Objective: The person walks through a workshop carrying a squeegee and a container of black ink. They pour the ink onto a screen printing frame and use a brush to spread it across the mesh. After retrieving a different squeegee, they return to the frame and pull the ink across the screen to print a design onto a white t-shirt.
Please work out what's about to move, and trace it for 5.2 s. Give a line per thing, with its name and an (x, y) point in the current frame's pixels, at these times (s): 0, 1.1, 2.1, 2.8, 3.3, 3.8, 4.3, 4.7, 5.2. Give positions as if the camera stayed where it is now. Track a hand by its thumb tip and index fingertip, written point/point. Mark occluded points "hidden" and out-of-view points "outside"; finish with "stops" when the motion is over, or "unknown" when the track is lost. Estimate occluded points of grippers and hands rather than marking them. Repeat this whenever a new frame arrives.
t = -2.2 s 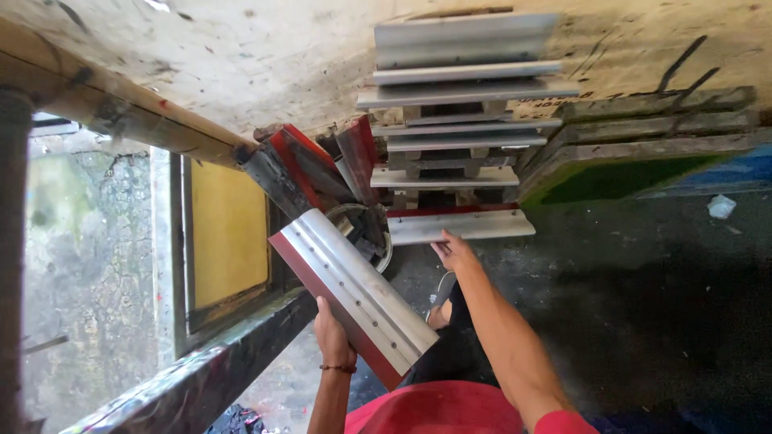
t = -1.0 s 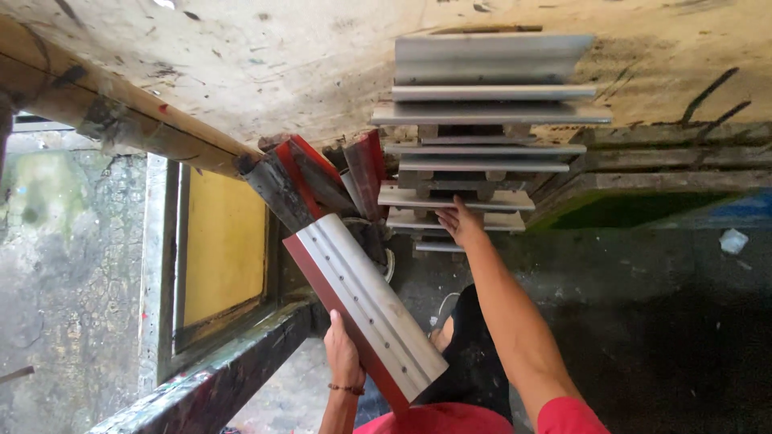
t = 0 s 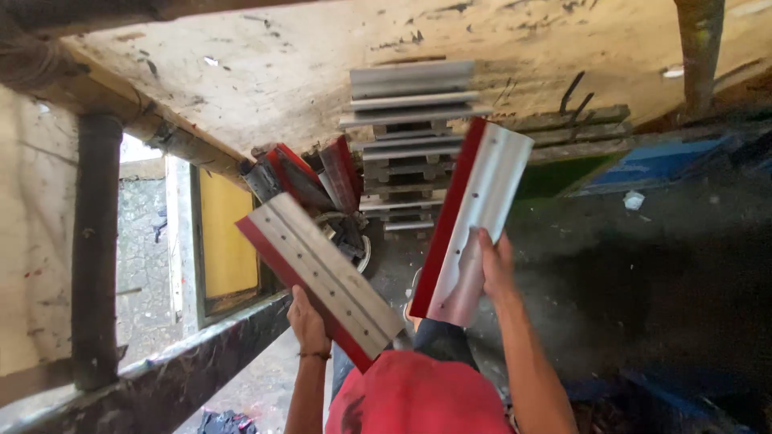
ribbed aluminium squeegee with red blade and many screws: (320, 281) (350, 291) (355, 282) (358, 278) (365, 264) (384, 250) (399, 252) (393, 243) (390, 236)
smooth aluminium squeegee with red blade and four screws: (472, 222) (416, 252) (400, 270) (405, 270) (420, 253) (437, 230) (447, 226) (440, 222) (436, 227)
left hand: (296, 288)/(314, 295) (330, 286)/(342, 290) (366, 266)/(365, 285) (366, 262)/(368, 278) (358, 258)/(370, 268) (368, 257)/(386, 269) (383, 258)/(397, 258) (394, 258)/(400, 250) (396, 261)/(403, 258)
right hand: (482, 231)/(480, 223) (420, 244)/(416, 253) (406, 279)/(414, 270) (411, 275)/(418, 269) (425, 254)/(428, 253) (437, 234)/(431, 236) (447, 232)/(439, 234) (443, 230)/(442, 233) (436, 232)/(437, 235)

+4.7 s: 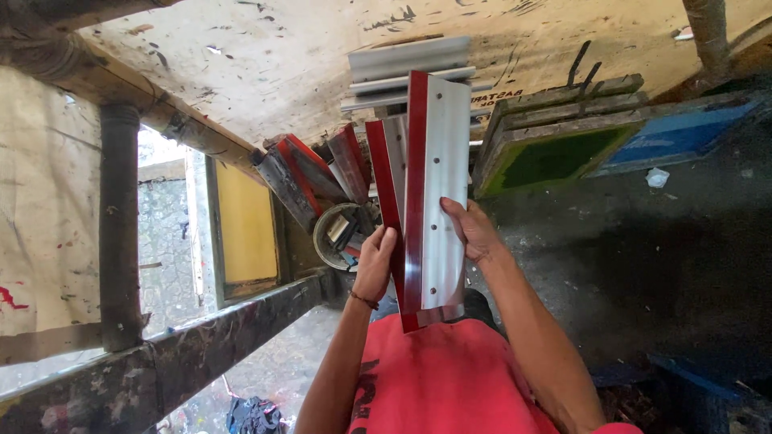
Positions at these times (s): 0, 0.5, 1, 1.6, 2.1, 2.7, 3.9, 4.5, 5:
ribbed aluminium squeegee with red blade and many screws: (392, 217) (390, 211) (427, 223) (421, 222) (418, 190) (409, 172) (414, 172) (422, 173) (422, 173)
smooth aluminium squeegee with red blade and four screws: (435, 193) (432, 197) (472, 205) (481, 220) (483, 198) (480, 195) (457, 213) (427, 238) (387, 233)
left hand: (393, 231)/(400, 224) (396, 234)/(405, 232) (376, 255)/(406, 252) (385, 233)/(379, 232) (364, 194)/(361, 194) (372, 174)/(355, 175) (371, 192)/(357, 176) (408, 225)/(415, 237) (367, 250)/(385, 249)
right hand: (439, 200)/(439, 204) (432, 203)/(434, 207) (481, 200)/(477, 213) (479, 205)/(484, 228) (481, 191)/(484, 203) (477, 192)/(480, 203) (457, 205)/(465, 218) (422, 229)/(428, 236) (390, 261)/(395, 255)

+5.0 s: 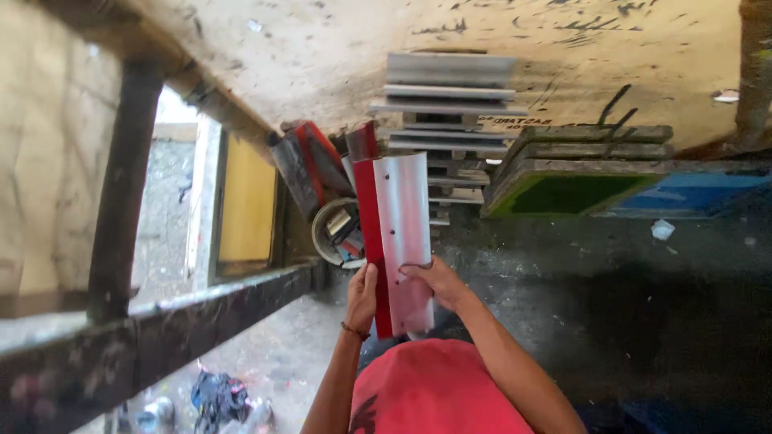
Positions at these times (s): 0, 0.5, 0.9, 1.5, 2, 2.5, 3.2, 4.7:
smooth aluminium squeegee with red blade and four screws: (396, 245) (318, 315) outside outside outside outside outside outside
left hand: (372, 258)/(390, 260) (301, 358)/(314, 365) outside/(197, 414) outside outside outside outside outside
right hand: (394, 275)/(400, 269) (355, 357)/(375, 348) outside outside outside outside outside outside

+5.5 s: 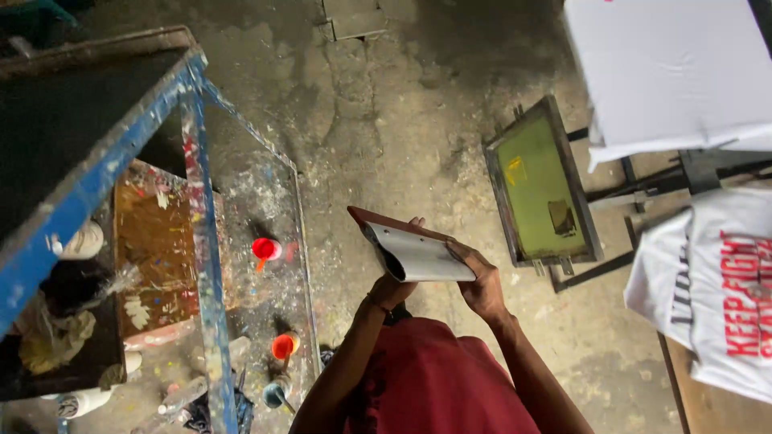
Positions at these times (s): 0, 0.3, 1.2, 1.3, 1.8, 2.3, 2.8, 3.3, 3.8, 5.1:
smooth aluminium squeegee with red blade and four screws: (413, 247) (381, 103) outside outside outside outside outside outside outside outside
left hand: (431, 257)/(423, 229) (387, 111)/(386, 98) outside outside outside outside outside outside outside outside
right hand: (452, 267)/(445, 246) (408, 129)/(406, 103) outside outside outside outside outside outside outside outside

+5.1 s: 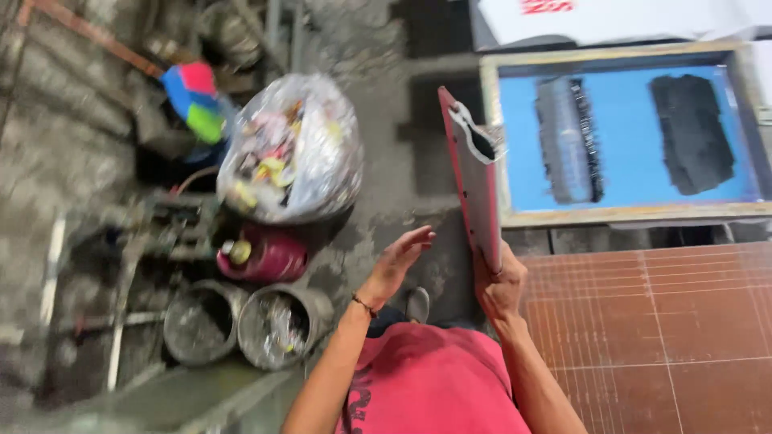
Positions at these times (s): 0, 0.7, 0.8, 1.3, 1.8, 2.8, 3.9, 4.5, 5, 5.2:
smooth aluminium squeegee with red blade and four screws: (475, 178) (664, 154) (663, 147) (661, 149) (636, 145) (589, 132) (559, 139) (580, 133) (558, 137) (545, 136)
left hand: (420, 245)/(428, 228) (466, 151)/(460, 146) (470, 155)/(460, 153) (464, 159)/(450, 155) (487, 118)/(474, 120) (568, 84)/(576, 75) (553, 82)/(549, 82) (571, 79)/(566, 74) (555, 77)/(550, 77) (542, 77)/(535, 77)
right hand: (481, 249)/(481, 240) (574, 189)/(585, 203) (578, 175)/(587, 190) (587, 177)/(594, 189) (577, 180)/(594, 180) (594, 181)/(598, 187) (561, 193)/(571, 195) (581, 187)/(590, 189) (555, 195)/(566, 197) (538, 193)/(553, 194)

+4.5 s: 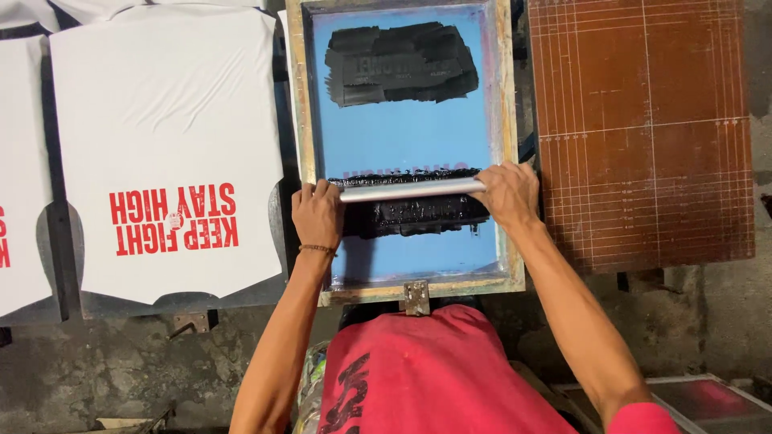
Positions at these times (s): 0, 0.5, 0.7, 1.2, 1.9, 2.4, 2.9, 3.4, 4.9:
smooth aluminium squeegee with red blade and four screws: (411, 189) (413, 212) (415, 229) (411, 182) (416, 227) (411, 193) (416, 234) (420, 249) (419, 281)
left hand: (342, 196)/(335, 201) (342, 217)/(340, 221) (342, 233)/(341, 239) (338, 184)/(337, 190) (341, 228)/(340, 234) (339, 192)/(337, 202) (343, 235)/(343, 241) (344, 254)/(351, 252) (358, 316)/(357, 290)
right hand: (473, 191)/(479, 184) (474, 213)/(481, 204) (477, 234)/(482, 222) (471, 180)/(482, 176) (474, 229)/(485, 221) (467, 198)/(477, 185) (475, 238)/(483, 226) (481, 252)/(485, 238) (476, 304)/(486, 280)

